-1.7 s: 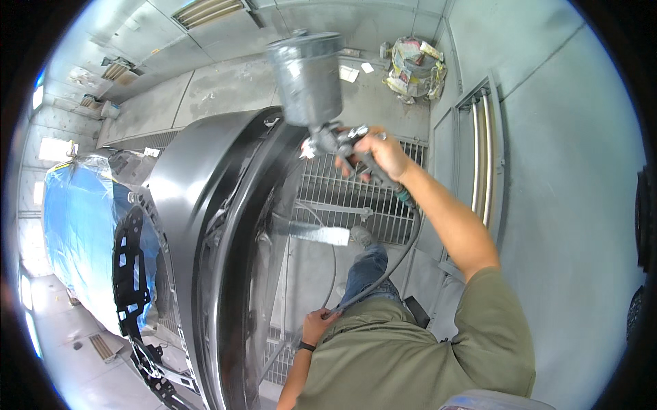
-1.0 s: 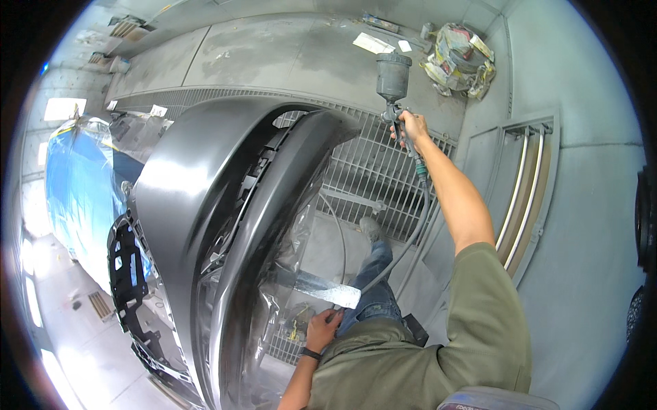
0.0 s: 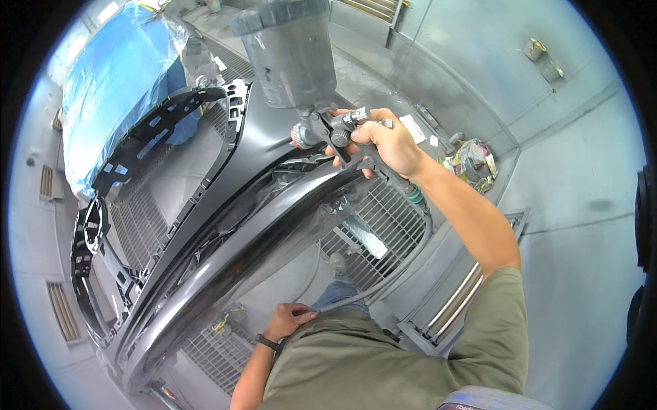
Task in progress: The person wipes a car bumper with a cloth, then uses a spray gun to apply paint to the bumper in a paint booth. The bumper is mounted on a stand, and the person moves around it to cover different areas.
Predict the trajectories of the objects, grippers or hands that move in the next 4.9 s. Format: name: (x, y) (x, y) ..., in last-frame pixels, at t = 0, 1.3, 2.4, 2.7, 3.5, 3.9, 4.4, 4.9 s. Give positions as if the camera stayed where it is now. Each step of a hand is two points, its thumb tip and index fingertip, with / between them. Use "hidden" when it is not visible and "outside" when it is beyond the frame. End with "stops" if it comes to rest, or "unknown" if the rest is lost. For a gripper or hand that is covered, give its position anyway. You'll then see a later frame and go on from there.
grey spray gun with paint cup: (310, 111) (404, 105) (188, 232) (143, 286) (386, 90) (243, 200) (111, 362) (104, 393)
grey air hose: (402, 266) (450, 245) (412, 266) (380, 264) (449, 250) (391, 311) (294, 364) (240, 331)
left hand: (315, 314)/(309, 311) (376, 290)/(376, 281) (330, 315)/(328, 303) (315, 322)/(312, 311) (355, 298)/(357, 284) (310, 334)/(311, 321) (260, 376)/(259, 364) (254, 383)/(253, 370)
right hand: (359, 136)/(331, 118) (425, 119)/(413, 110) (244, 230)/(203, 210) (185, 273)/(162, 263) (414, 113)/(397, 97) (281, 218)/(251, 190) (119, 378)/(109, 356) (106, 389)/(105, 378)

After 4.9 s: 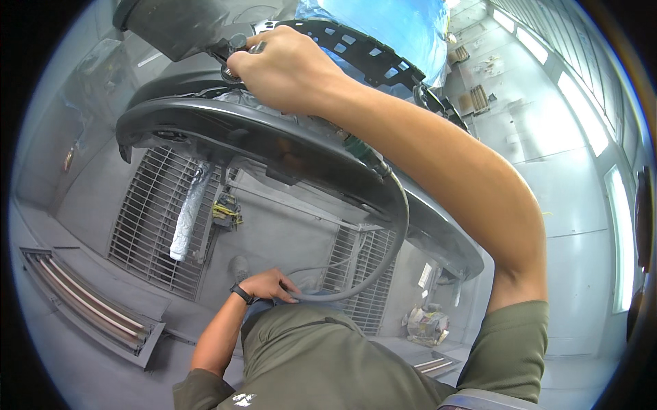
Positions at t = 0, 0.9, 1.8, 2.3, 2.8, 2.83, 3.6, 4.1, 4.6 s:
grey spray gun with paint cup: (205, 43) (483, 223) (518, 252) (509, 246) (433, 147) (415, 132) (100, 86) (126, 67) (219, 31)
grey air hose: (384, 265) (403, 343) (413, 347) (408, 344) (404, 314) (403, 310) (310, 144) (364, 156) (419, 271)
left hand: (294, 303)/(297, 292) (334, 306)/(338, 301) (356, 311)/(360, 306) (350, 309)/(353, 303) (317, 289)/(323, 280) (311, 288)/(318, 280) (288, 285)/(300, 273) (292, 281)/(304, 271) (295, 287)/(306, 275)
right hand: (248, 60)/(255, 64) (487, 252)/(486, 234) (522, 274)/(515, 258) (524, 268)/(506, 253) (455, 175)/(445, 161) (439, 157)/(428, 143) (104, 86)/(124, 86) (131, 63)/(151, 69) (224, 29)/(243, 31)

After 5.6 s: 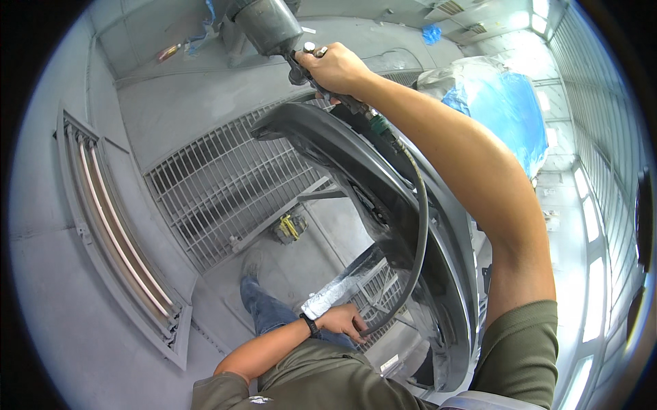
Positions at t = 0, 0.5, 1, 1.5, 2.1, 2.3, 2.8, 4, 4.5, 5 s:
grey spray gun with paint cup: (287, 51) (472, 167) (526, 283) (513, 191) (500, 343) (492, 361) (478, 388) outside outside (495, 395)
grey air hose: (419, 261) (438, 369) (379, 404) (341, 303) (351, 403) (354, 407) (368, 408) (359, 409) (367, 409) (393, 397)
left hand: (362, 342)/(367, 335) (350, 354)/(357, 346) (329, 355)/(336, 353) (311, 342)/(315, 336) (329, 352)/(329, 348) (338, 358)/(337, 355) (357, 367)/(357, 362) (361, 362)/(360, 359) (352, 373)/(349, 371) (372, 394)/(366, 396)
right hand: (299, 59)/(317, 81) (486, 192)/(474, 203) (525, 301)/(506, 305) (503, 208)/(481, 212) (496, 355)/(485, 353) (489, 373)/(481, 367) (475, 395)/(468, 392) outside outside (488, 400)/(492, 392)

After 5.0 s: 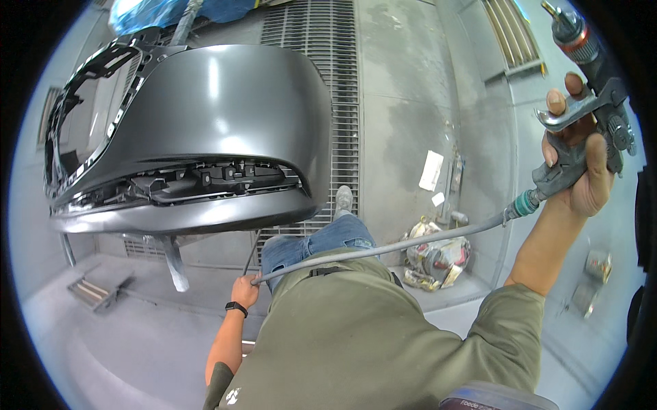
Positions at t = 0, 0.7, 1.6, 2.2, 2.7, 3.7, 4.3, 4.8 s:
grey spray gun with paint cup: (608, 87) outside (366, 95) (352, 87) (357, 109) (353, 67) (358, 131) (344, 195)
grey air hose: (380, 249) (385, 142) (363, 179) (373, 170) (378, 169) (374, 158) (377, 179) (370, 174)
left hand: (261, 276)/(257, 282) (342, 231)/(344, 243) (341, 230)/(341, 233) (343, 220)/(344, 227) (345, 222)/(346, 227) (351, 211)/(352, 218) (346, 220)/(348, 227) (351, 219)/(354, 226)
right hand: (601, 144)/(583, 79) (484, 9)/outside (388, 93)/(364, 101) (374, 82)/(352, 86) (379, 106)/(358, 105) (377, 65)/(353, 66) (378, 134)/(360, 126) (358, 187)/(339, 186)

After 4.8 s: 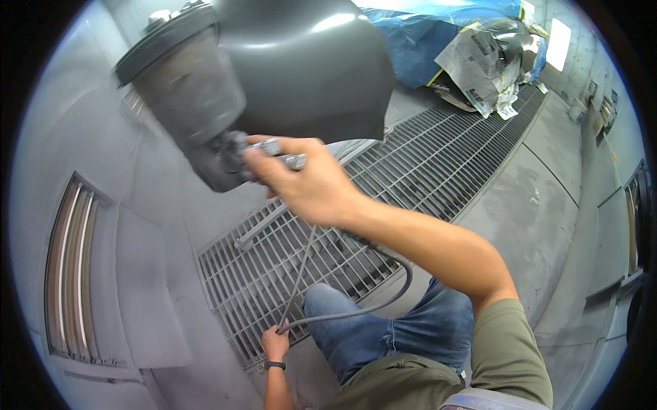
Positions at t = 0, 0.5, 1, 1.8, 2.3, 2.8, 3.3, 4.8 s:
grey spray gun with paint cup: (218, 141) (454, 71) (358, 60) (365, 20) (458, 28) (242, 5) (164, 41) outside
grey air hose: (364, 311) (412, 273) (400, 308) (414, 275) (438, 242) (429, 271) (419, 253) (460, 305)
left hand: (288, 321)/(283, 333) (310, 312)/(302, 316) (304, 312)/(298, 322) (313, 314)/(305, 319) (334, 306)/(324, 310) (320, 311)/(314, 318) (322, 312)/(318, 322) (334, 392)/(332, 400)
right hand: (244, 157)/(242, 148) (474, 87)/(459, 93) (389, 82)/(376, 81) (397, 30)/(388, 53) (473, 38)/(464, 51) outside/(284, 20) (147, 14)/(169, 39) outside

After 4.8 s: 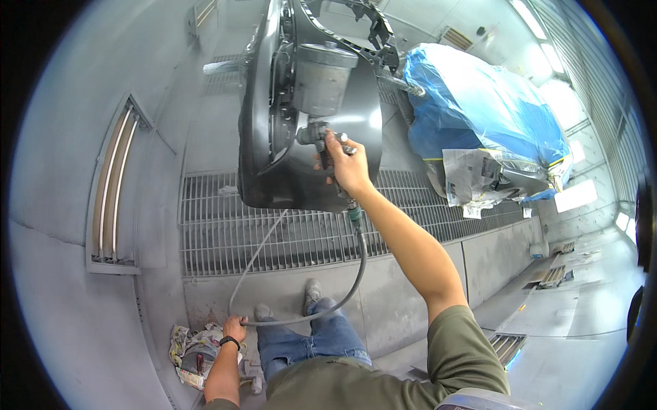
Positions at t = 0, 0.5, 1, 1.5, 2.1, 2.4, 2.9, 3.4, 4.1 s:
grey spray gun with paint cup: (316, 119) (432, 147) (351, 101) (398, 106) (386, 71) (323, 32) (435, 76) (370, 28) (405, 32)
grey air hose: (326, 311) (369, 301) (336, 298) (357, 291) (374, 280) (365, 260) (399, 265) (395, 241) (402, 222)
left hand: (246, 318)/(242, 322) (267, 300)/(263, 301) (242, 291)/(239, 294) (248, 285)/(245, 291) (258, 286)/(256, 285) (256, 290)/(255, 290) (273, 274)/(268, 273) stops
right hand: (328, 134)/(320, 138) (437, 158)/(427, 164) (361, 113)/(353, 127) (409, 117)/(399, 128) (394, 81)/(388, 97) (338, 37)/(330, 53) (447, 84)/(439, 96) (380, 31)/(379, 48) (415, 31)/(407, 45)

